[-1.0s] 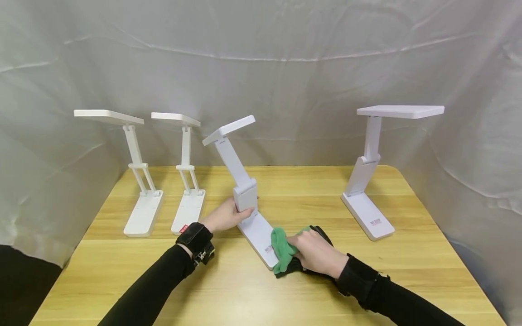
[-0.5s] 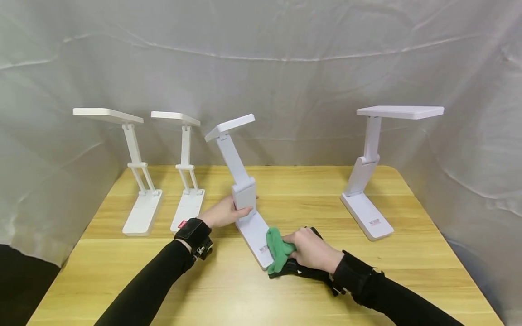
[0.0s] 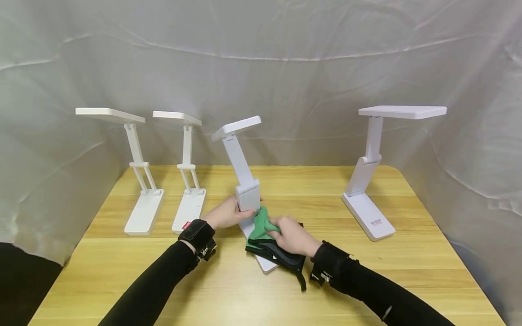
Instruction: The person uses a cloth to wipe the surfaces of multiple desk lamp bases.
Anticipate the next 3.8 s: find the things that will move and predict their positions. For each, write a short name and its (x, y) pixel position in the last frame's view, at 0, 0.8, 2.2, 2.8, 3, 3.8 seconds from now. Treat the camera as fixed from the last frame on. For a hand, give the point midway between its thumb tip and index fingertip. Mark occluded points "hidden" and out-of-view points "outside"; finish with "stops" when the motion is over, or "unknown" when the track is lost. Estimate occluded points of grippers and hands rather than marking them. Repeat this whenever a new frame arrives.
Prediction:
lavender folding desk lamp: (248, 193) (248, 192) (249, 194) (249, 194) (248, 193) (243, 181)
green and black cloth: (269, 241) (268, 262) (282, 262) (271, 263) (282, 263) (291, 261)
left hand: (259, 207) (258, 206) (258, 206) (258, 206) (257, 207) (248, 198)
right hand: (267, 232) (255, 261) (272, 259) (259, 266) (274, 268) (288, 248)

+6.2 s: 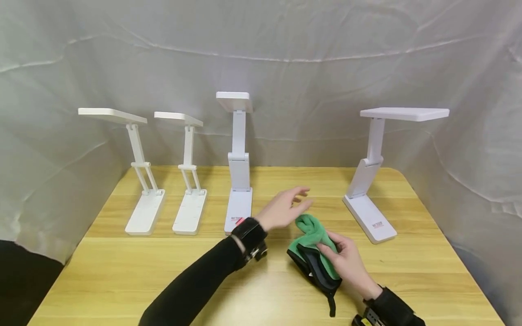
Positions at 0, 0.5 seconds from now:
green and black cloth: (315, 253) (332, 260)
left hand: (314, 194) (369, 159)
right hand: (317, 236) (335, 239)

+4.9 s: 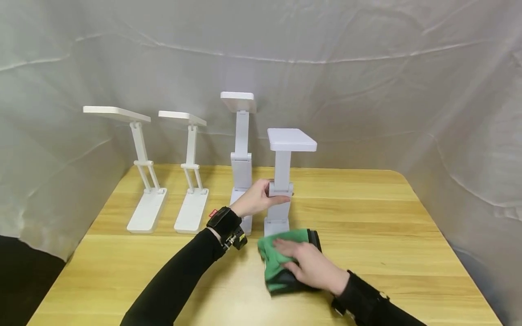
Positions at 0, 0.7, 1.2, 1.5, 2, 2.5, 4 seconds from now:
green and black cloth: (289, 261) (291, 276) (289, 263) (289, 262) (290, 272) (296, 275) (324, 242)
right hand: (278, 256) (280, 269) (276, 257) (277, 253) (279, 266) (282, 266) (308, 238)

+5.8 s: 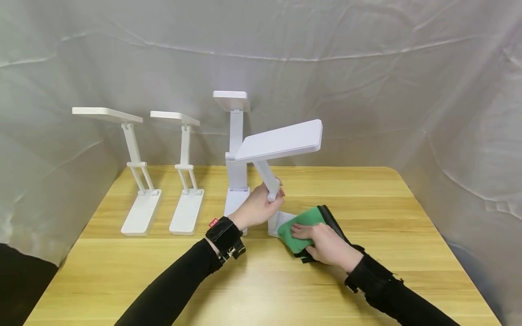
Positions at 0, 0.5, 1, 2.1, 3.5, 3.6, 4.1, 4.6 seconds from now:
green and black cloth: (311, 233) (320, 234) (331, 236) (328, 237) (326, 242) (320, 240) (323, 242) (300, 237)
right hand: (299, 238) (313, 242) (324, 243) (322, 243) (309, 240) (302, 239) (305, 241) (285, 236)

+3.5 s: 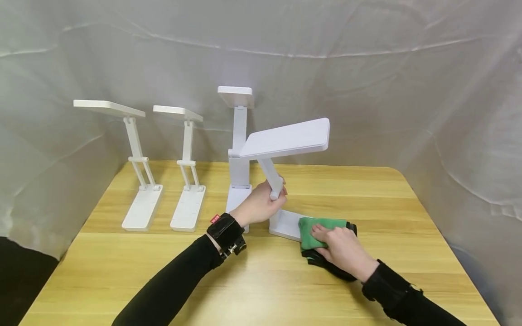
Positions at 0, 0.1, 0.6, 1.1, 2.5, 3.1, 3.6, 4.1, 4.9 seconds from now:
green and black cloth: (328, 242) (322, 240) (325, 242) (302, 236) (314, 233) (309, 257) (298, 242) (294, 236) (306, 252)
left hand: (287, 193) (288, 193) (287, 193) (286, 192) (288, 192) (278, 207) stops
right hand: (311, 240) (304, 239) (307, 241) (287, 235) (300, 224) (301, 242) (292, 229) (289, 228) (297, 241)

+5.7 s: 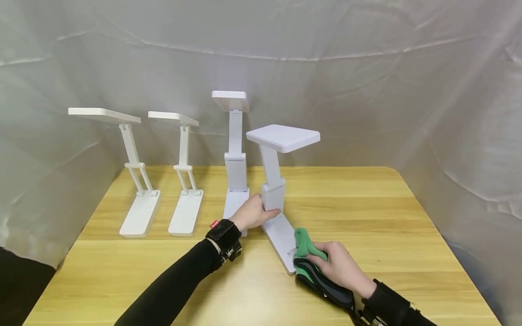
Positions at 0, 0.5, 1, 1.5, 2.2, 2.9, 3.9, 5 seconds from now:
green and black cloth: (314, 264) (305, 253) (319, 264) (318, 266) (315, 272) (316, 253) (294, 249) (316, 270)
right hand: (303, 251) (298, 243) (312, 259) (307, 260) (302, 265) (301, 256) (286, 232) (300, 252)

